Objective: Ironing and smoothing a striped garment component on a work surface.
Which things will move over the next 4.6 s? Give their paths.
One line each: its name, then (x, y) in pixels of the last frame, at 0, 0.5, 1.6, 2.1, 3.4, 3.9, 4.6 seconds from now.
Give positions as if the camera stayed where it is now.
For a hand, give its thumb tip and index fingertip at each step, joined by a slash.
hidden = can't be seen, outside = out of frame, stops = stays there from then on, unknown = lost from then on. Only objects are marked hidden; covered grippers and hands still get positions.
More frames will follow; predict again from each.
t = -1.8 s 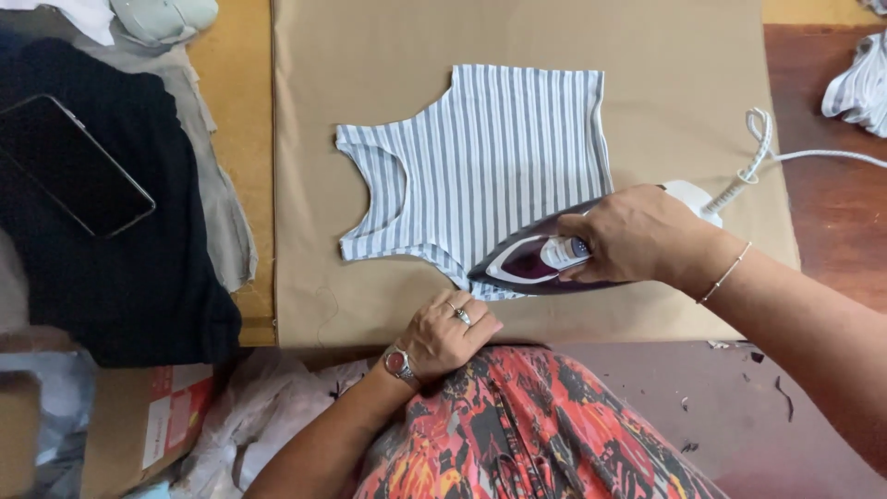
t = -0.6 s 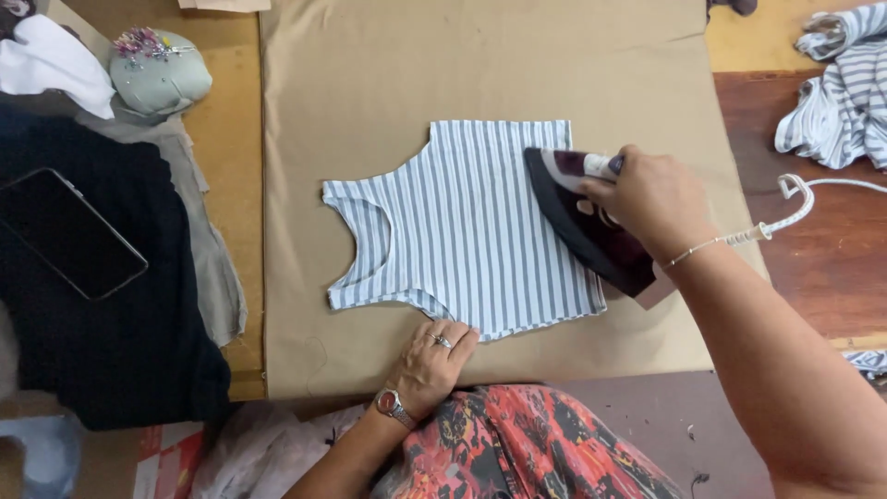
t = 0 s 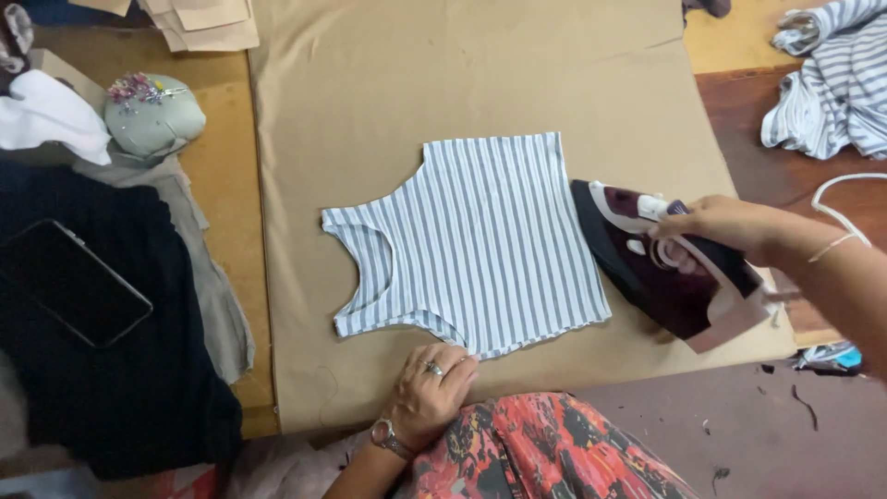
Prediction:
purple and white steam iron: (672, 263) (736, 435) (586, 359) (609, 314) (581, 210) (582, 205) (591, 222)
left hand: (476, 365)/(472, 362) (418, 340)/(416, 333) (468, 148)/(466, 151) (558, 145)/(548, 137) (476, 141)/(463, 145) (478, 142)/(462, 140) (413, 292)/(393, 259)
right hand: (651, 234)/(674, 254) (773, 373)/(752, 443) (568, 342)/(565, 348) (597, 303)/(609, 320) (561, 166)/(574, 189) (561, 160)/(575, 181) (565, 175)/(582, 196)

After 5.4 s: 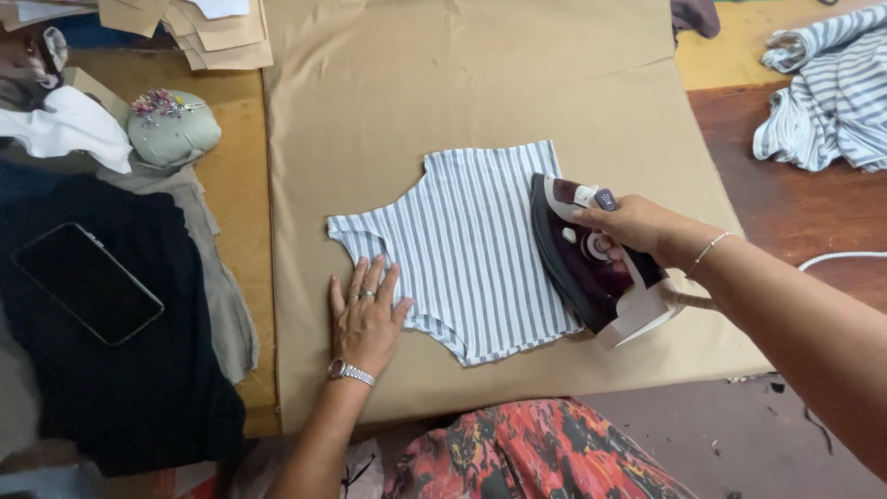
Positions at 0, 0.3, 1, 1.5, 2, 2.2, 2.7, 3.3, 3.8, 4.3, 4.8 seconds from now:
grey and white striped tank top: (468, 256) (468, 256) (468, 256) (470, 245) (474, 245) (479, 242) (423, 307) (456, 298) (452, 297) (445, 284) (443, 287)
purple and white steam iron: (601, 259) (612, 260) (728, 153) (735, 176) stops
left hand: (413, 298)/(395, 266) (412, 297)/(396, 266) (406, 295)/(395, 267) (463, 350)/(453, 356) (488, 353)/(471, 353) (464, 338)/(460, 332) (200, 248)/(204, 250) (496, 187)/(493, 184) (528, 246)/(519, 208) (514, 309)/(508, 275) (536, 269)/(526, 242)
right hand: (575, 218)/(591, 235) (593, 220)/(608, 238) (705, 195)/(720, 165) (599, 308)/(610, 317) (595, 306)/(610, 307) (611, 281)/(631, 290) (539, 274)/(532, 269) (579, 299)/(575, 288) (556, 280)/(547, 255) (559, 262)/(553, 247) (557, 257)/(568, 262)

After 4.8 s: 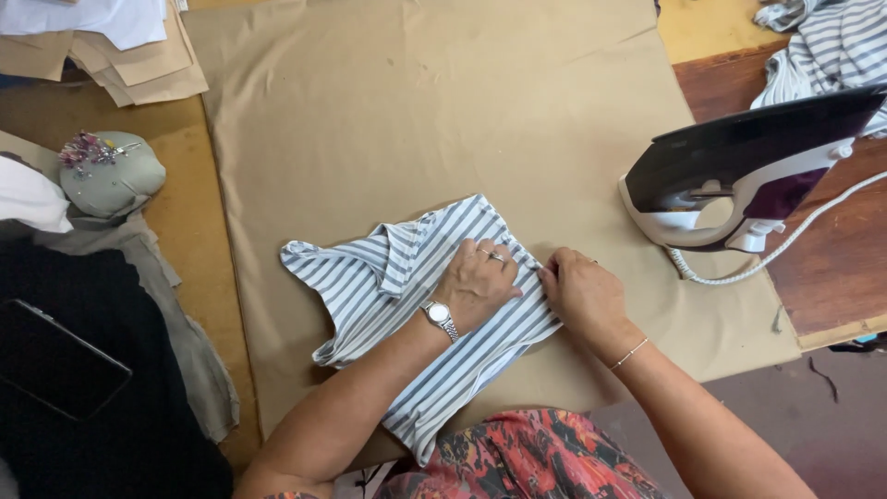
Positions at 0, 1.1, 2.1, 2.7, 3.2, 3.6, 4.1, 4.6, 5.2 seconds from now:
grey and white striped tank top: (427, 316) (428, 307) (413, 331) (443, 320) (425, 310) (428, 314) (427, 315) (429, 314) (445, 303)
purple and white steam iron: (741, 173) (741, 173) (705, 447) (616, 391) (572, 321) (523, 253) (522, 246) (524, 247) (682, 118)
left hand: (522, 290)/(508, 262) (543, 394)/(559, 332) (381, 356)/(383, 344) (476, 200)/(480, 191) (462, 176)/(460, 174) (439, 184)/(424, 172) (426, 199)/(418, 185) stops
right hand: (544, 273)/(556, 276) (689, 247)/(742, 226) (702, 410)/(720, 475) (586, 353)/(612, 384) (543, 287)/(565, 315) (490, 208)/(510, 236) (483, 203)/(509, 232) (483, 204)/(510, 231) (674, 134)/(694, 150)

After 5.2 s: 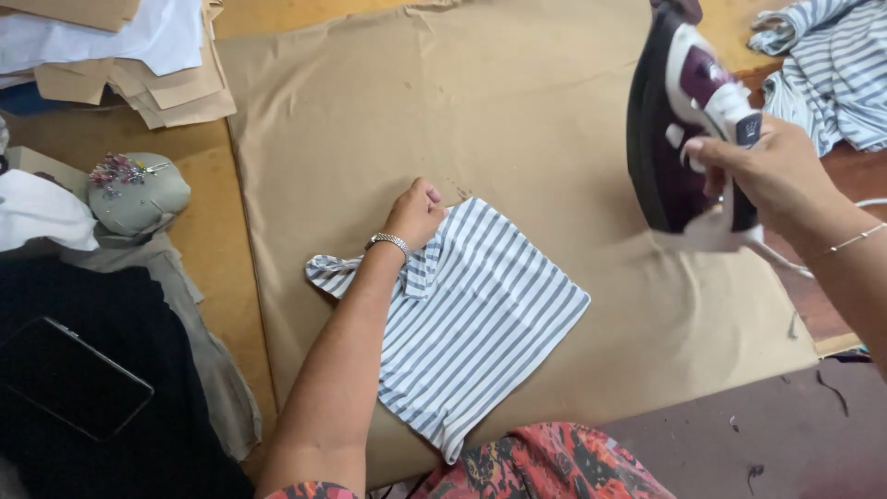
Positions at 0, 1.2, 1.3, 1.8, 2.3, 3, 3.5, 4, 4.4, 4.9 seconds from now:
grey and white striped tank top: (464, 316) (467, 294) (477, 321) (438, 238) (457, 269) (463, 276) (463, 268) (455, 272) (457, 284) (461, 278)
purple and white steam iron: (693, 132) (697, 171) stops
left hand: (441, 209)/(436, 202) (256, 217)/(239, 219) (125, 345)/(78, 340) (175, 188)/(154, 213) (385, 382)/(394, 389) (449, 357)/(419, 311) (417, 399)/(388, 378) (420, 403)/(407, 400) (424, 354)/(383, 310) (455, 309)/(415, 264)
right hand: (690, 146)/(709, 160) (567, 358)/(555, 330) (676, 328)/(650, 309) (641, 23)/(642, 38) (589, 319)/(588, 308) (508, 307)/(506, 249) (358, 275)/(362, 265) (389, 348)/(364, 330) (555, 280)/(547, 264) (536, 265)/(539, 228)

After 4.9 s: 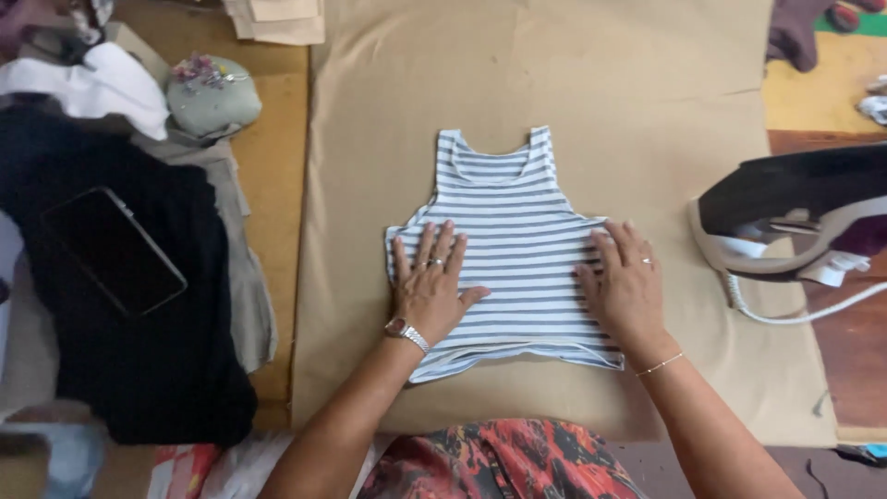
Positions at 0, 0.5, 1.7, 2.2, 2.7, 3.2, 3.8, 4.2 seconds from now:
grey and white striped tank top: (502, 261) (501, 255) (496, 265) (499, 251) (498, 264) (504, 266) (501, 311) (565, 396)
left hand: (491, 288)/(462, 235) (456, 280)/(408, 235) (384, 229)/(376, 222) (415, 316)/(392, 237) (424, 388)/(410, 328) (421, 373)/(426, 369) (454, 369)/(442, 322) (331, 334)/(348, 323)
right hand: (579, 269)/(594, 233) (555, 279)/(582, 226) (612, 224)/(613, 210) (532, 331)/(535, 278) (547, 383)/(545, 353) (563, 385)/(563, 357) (456, 392)/(456, 374) (770, 351)/(748, 324)

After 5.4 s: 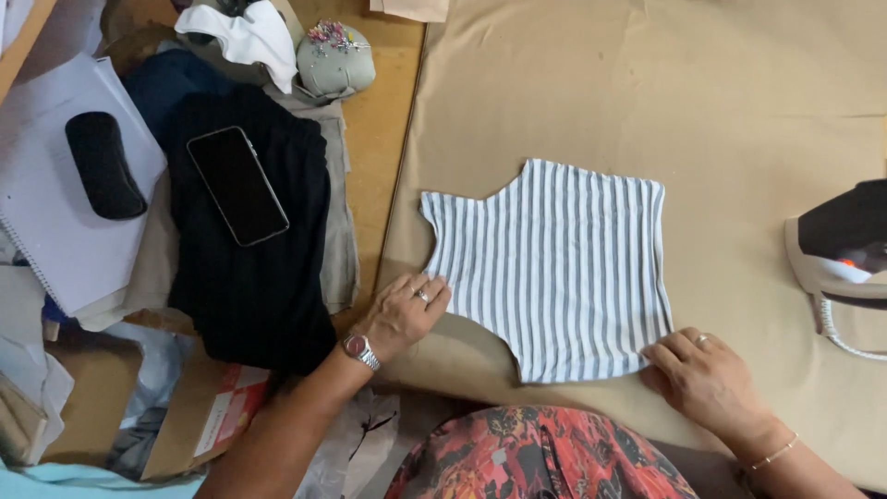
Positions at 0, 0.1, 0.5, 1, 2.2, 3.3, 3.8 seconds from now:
grey and white striped tank top: (554, 270) (561, 293) (555, 295) (553, 294) (554, 257) (558, 261) (558, 262)
left hand: (436, 287)/(446, 288) (436, 315)/(450, 313) (535, 314)/(517, 263) (470, 251)/(442, 214) (521, 224)/(495, 177) (536, 352)/(528, 349) (547, 358)/(541, 356)
right hand: (640, 366)/(649, 354) (651, 401)/(664, 396) (568, 313)/(589, 263) (605, 312)/(628, 259) (603, 221)/(619, 181) (639, 384)/(639, 375) (644, 381)/(649, 372)

